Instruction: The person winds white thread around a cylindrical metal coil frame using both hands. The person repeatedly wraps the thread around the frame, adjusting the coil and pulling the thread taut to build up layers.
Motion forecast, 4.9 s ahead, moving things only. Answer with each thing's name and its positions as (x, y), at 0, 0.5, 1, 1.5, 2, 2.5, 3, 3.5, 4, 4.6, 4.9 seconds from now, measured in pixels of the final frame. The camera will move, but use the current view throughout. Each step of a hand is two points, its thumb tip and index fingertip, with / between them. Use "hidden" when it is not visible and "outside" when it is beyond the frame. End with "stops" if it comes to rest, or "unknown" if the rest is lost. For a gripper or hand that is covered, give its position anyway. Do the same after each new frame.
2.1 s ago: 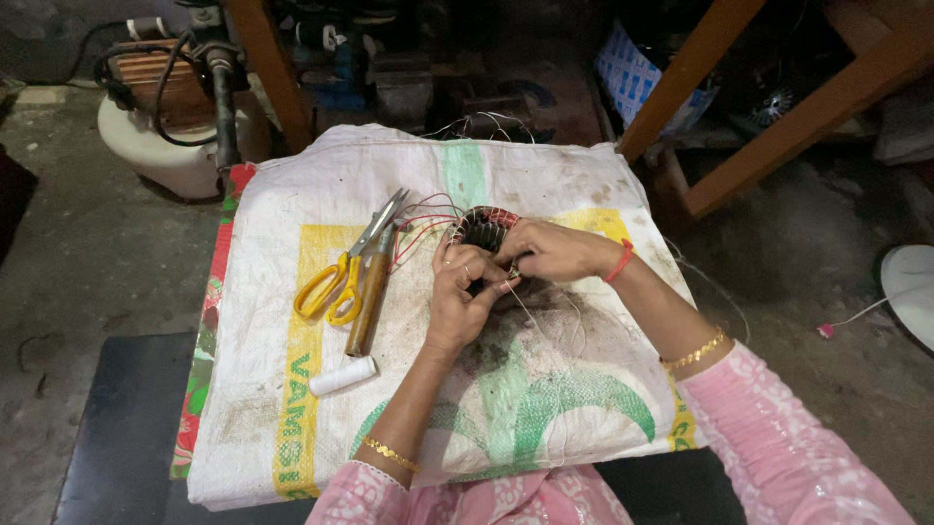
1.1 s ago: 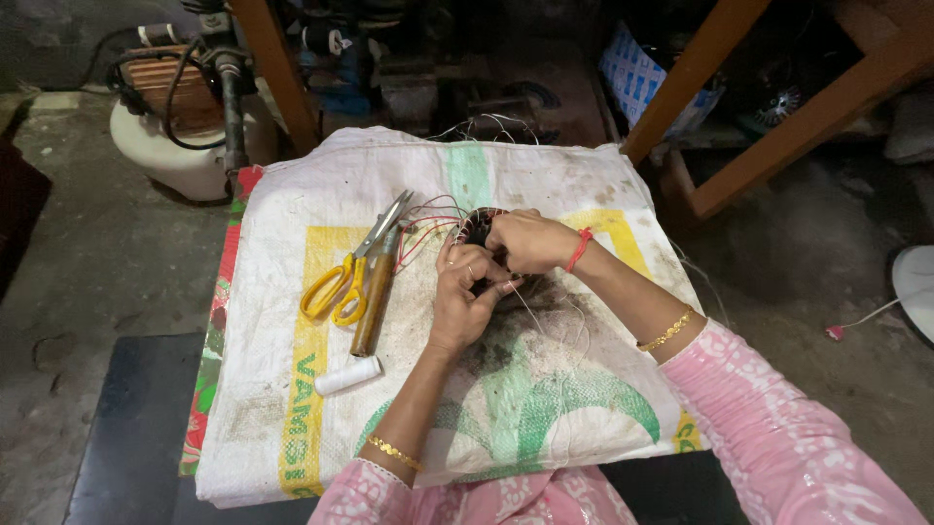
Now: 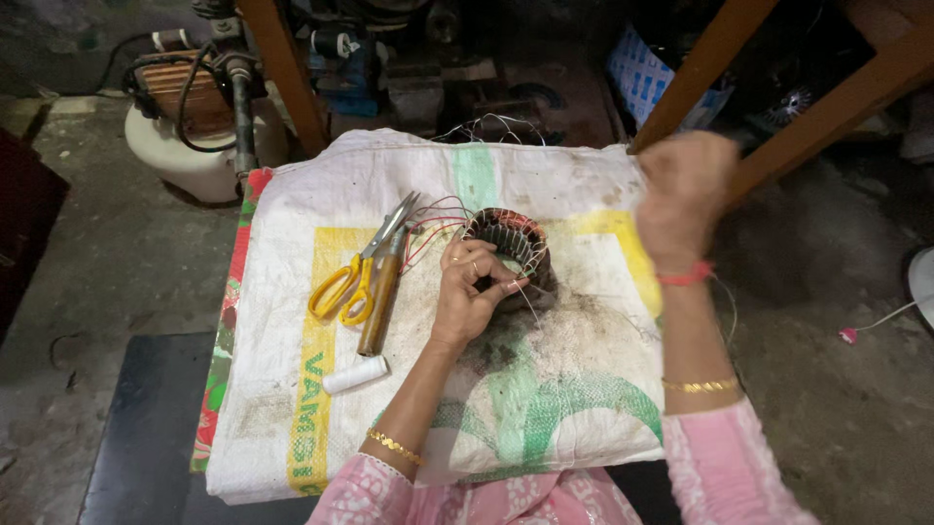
white thread: (530, 306) (544, 308) (542, 308) (528, 305) (533, 305) (535, 312) (533, 308) (558, 307) (537, 302) (541, 308) (550, 300)
right hand: (655, 163)/(654, 176) (617, 245)/(621, 253) (587, 239)/(595, 247) (553, 268)/(561, 278) (553, 309)/(549, 315) (556, 327)/(552, 329) (553, 344)/(534, 324) (727, 356)/(693, 313) (805, 243)/(767, 212) (545, 329)/(562, 311) (615, 354)/(603, 357)

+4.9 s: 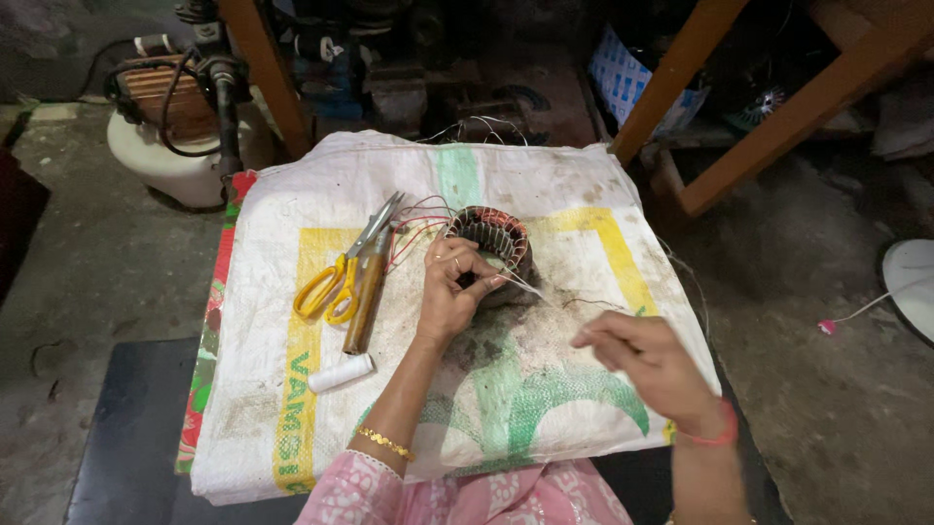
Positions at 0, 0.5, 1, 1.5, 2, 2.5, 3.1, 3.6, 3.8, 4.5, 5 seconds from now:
white thread: (536, 293) (525, 289) (521, 295) (527, 284) (512, 273) (511, 276) (513, 265) (514, 281) (516, 289) (516, 259) (534, 270)
left hand: (503, 281)/(490, 277) (504, 283)/(492, 279) (504, 283)/(492, 278) (503, 283)/(491, 276) (505, 288)/(498, 265) (502, 281)/(503, 263) (502, 283)/(502, 265) (502, 285)/(502, 273) (500, 286)/(503, 273) (515, 278)/(502, 276) (502, 278)/(511, 266)
right hand: (598, 343)/(587, 346) (595, 306)/(618, 279) (538, 317)/(536, 324) (553, 263)/(536, 270) (518, 279)/(529, 285) (517, 285)/(536, 290) (512, 262)/(532, 262) (519, 290)/(534, 292) (523, 300)/(536, 311) (512, 249)/(530, 245) (563, 277)/(558, 281)

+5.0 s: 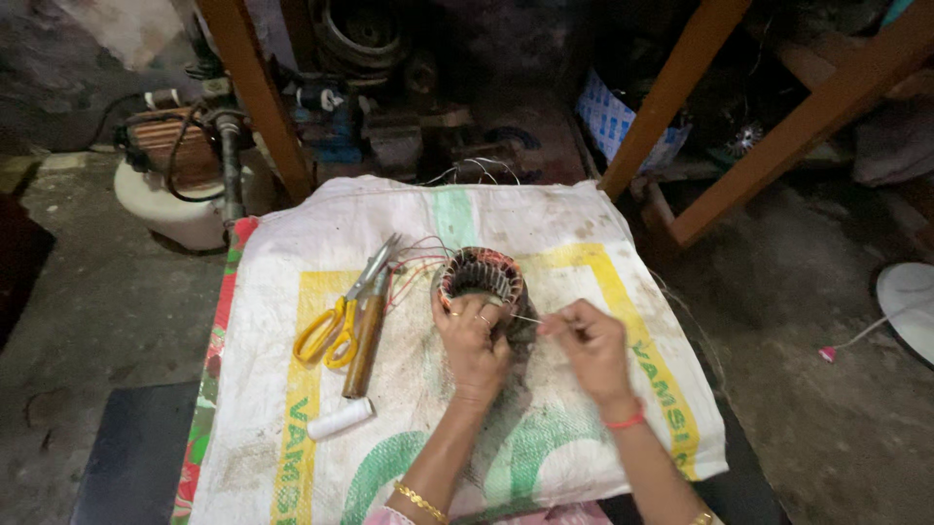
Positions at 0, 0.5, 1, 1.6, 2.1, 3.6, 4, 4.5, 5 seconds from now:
white thread: (528, 319) (521, 319) (521, 319) (485, 321) (485, 331) (481, 311) (484, 315) (502, 341) (529, 339)
left hand: (498, 325)/(507, 314) (501, 321)/(509, 316) (476, 318)/(477, 314) (468, 317)/(469, 310) (467, 319)/(471, 310) (471, 322)/(473, 307) (462, 312)/(466, 304) (472, 313)/(471, 307) (472, 315)/(469, 308)
right hand: (559, 322)/(554, 327) (481, 275)/(479, 240) (482, 264)/(492, 253) (483, 332)/(496, 328) (488, 339)/(490, 347) (484, 309)/(491, 315) (473, 366)/(482, 370) outside/(490, 479) (598, 349)/(604, 335)

